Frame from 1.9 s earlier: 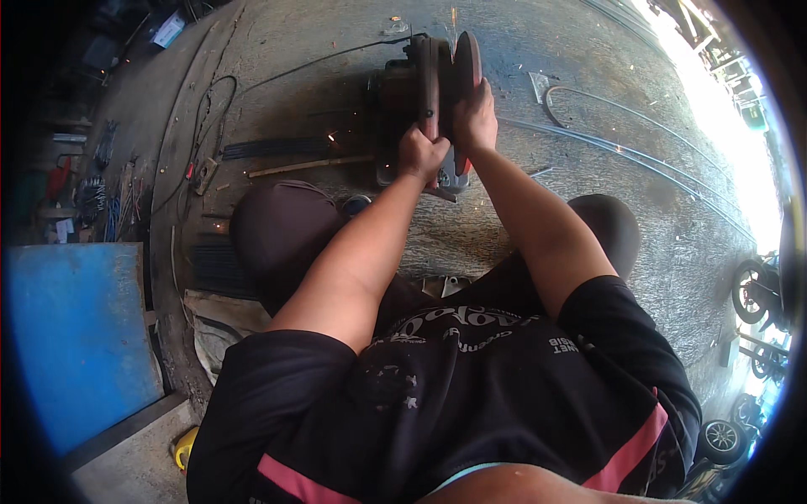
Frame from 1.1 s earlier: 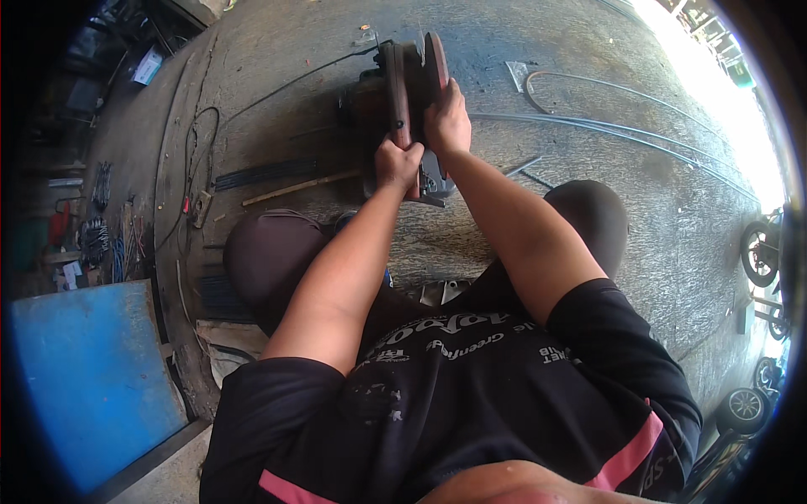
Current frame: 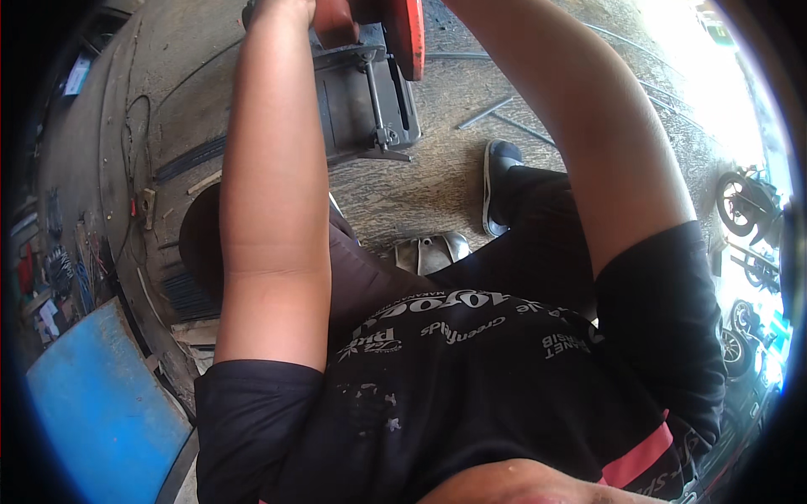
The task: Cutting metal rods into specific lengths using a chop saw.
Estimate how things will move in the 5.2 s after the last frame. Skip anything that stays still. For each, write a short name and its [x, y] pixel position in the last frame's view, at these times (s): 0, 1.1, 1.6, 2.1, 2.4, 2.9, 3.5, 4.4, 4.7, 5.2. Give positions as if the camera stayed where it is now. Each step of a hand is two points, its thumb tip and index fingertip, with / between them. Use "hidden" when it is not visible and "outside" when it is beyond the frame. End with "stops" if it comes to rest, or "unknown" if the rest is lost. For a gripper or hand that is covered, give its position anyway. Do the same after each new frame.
red chop saw head: [376, 19] [375, 18] outside outside stops
left hand: outside outside outside outside [357, 128]/[342, 131] [394, 171]/[381, 146] [406, 184]/[408, 175] [399, 189]/[402, 153] [400, 228]/[404, 217] [397, 178]/[383, 156]
right hand: outside outside outside outside [406, 175]/[416, 161] [394, 164]/[396, 156] [380, 165]/[390, 160] [430, 184]/[435, 182] [427, 186]/[432, 184] [422, 183]/[427, 182]

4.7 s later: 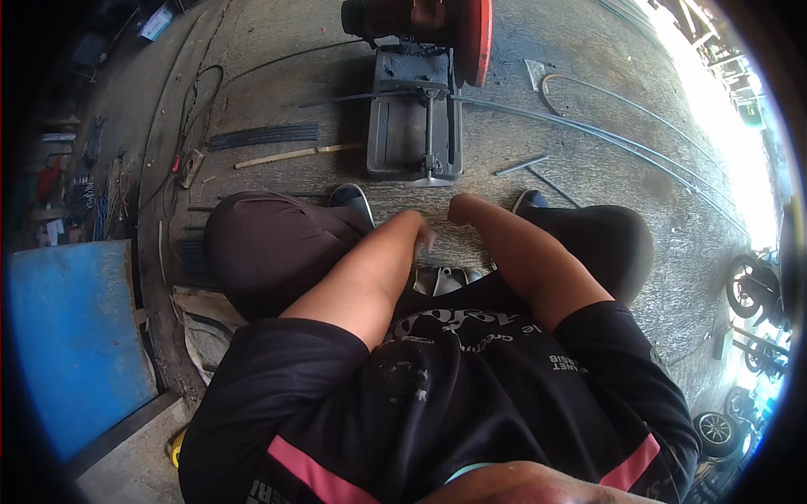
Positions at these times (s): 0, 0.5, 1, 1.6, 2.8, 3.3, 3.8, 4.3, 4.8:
short metal rods: [375, 94] [375, 94] [375, 94] [375, 94] [375, 94] [373, 100] [306, 88] [353, 91] [500, 107]
left hand: [424, 254]/[429, 248] [431, 208]/[423, 186] [429, 209]/[425, 198] [429, 227]/[422, 208] [356, 143]/[360, 149] [343, 108]/[350, 107] [291, 83]/[294, 84] [361, 80]/[353, 84] [494, 98]/[487, 92]
right hand: [457, 222]/[461, 221] [453, 218]/[457, 219] [450, 213]/[458, 214] [456, 218]/[464, 218] [377, 125]/[379, 135] [372, 105]/[377, 118] [327, 95]/[340, 94] [361, 92]/[352, 110] [508, 107]/[484, 125]

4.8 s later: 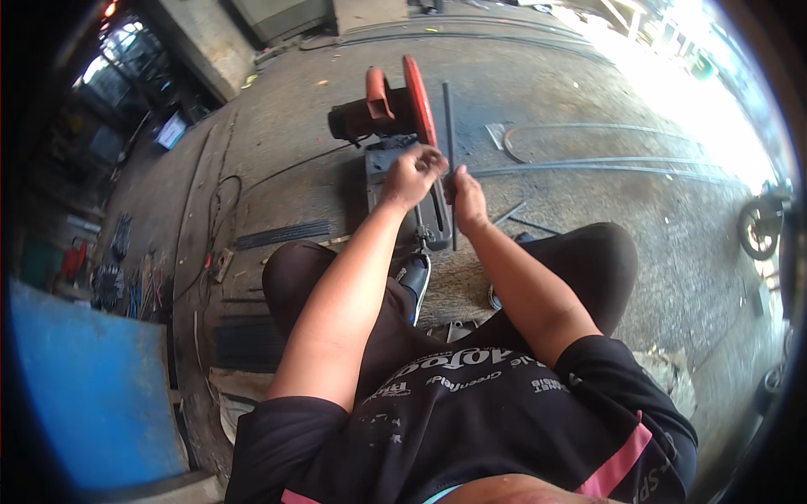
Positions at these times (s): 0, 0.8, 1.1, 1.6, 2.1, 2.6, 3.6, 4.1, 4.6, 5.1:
red chop saw head: [396, 107] [405, 104] [408, 102] [415, 127] stops
short metal rods: [451, 166] [457, 215] [456, 209] [462, 222] stops
left hand: [444, 160]/[440, 158] [371, 69]/[368, 77] [371, 76]/[370, 79] [383, 134]/[373, 120] [378, 132]/[368, 113] stops
right hand: [461, 166]/[449, 186] [449, 207]/[443, 220] [446, 211]/[441, 227] [455, 224]/[450, 238] [451, 225]/[444, 238] [449, 225]/[444, 237] [445, 226]/[445, 238] [444, 227]/[447, 237] [445, 224]/[447, 234] [446, 229]/[444, 241]

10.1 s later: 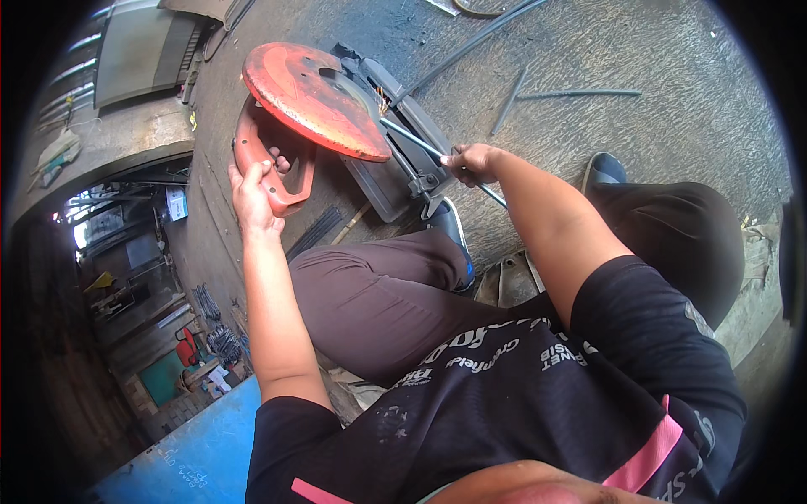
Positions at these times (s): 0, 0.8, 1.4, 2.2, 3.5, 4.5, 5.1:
short metal rods: [448, 161] [449, 169] [449, 167] [447, 164] [474, 66] [459, 57] [458, 62]
right hand: [439, 160]/[451, 165] [444, 159]/[447, 178] [440, 157]/[449, 173] [437, 161]/[448, 168] [449, 67]/[459, 68] [427, 70]/[442, 67] [424, 74]/[439, 73]

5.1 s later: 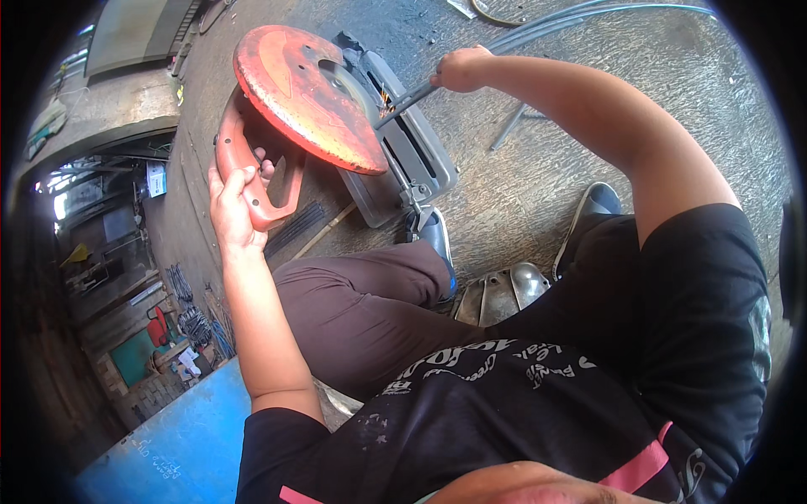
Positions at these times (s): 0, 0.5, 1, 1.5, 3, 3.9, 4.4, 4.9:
short metal rods: [469, 69] [466, 63] [465, 62] [466, 64] [473, 69] [460, 152] [462, 197] [455, 199]
right hand: [431, 78]/[447, 78] [427, 74]/[444, 74] [426, 75]/[443, 73] [426, 81]/[445, 75] [430, 86]/[449, 79] [439, 131]/[450, 153] [434, 169]/[445, 193] [426, 166]/[437, 189]

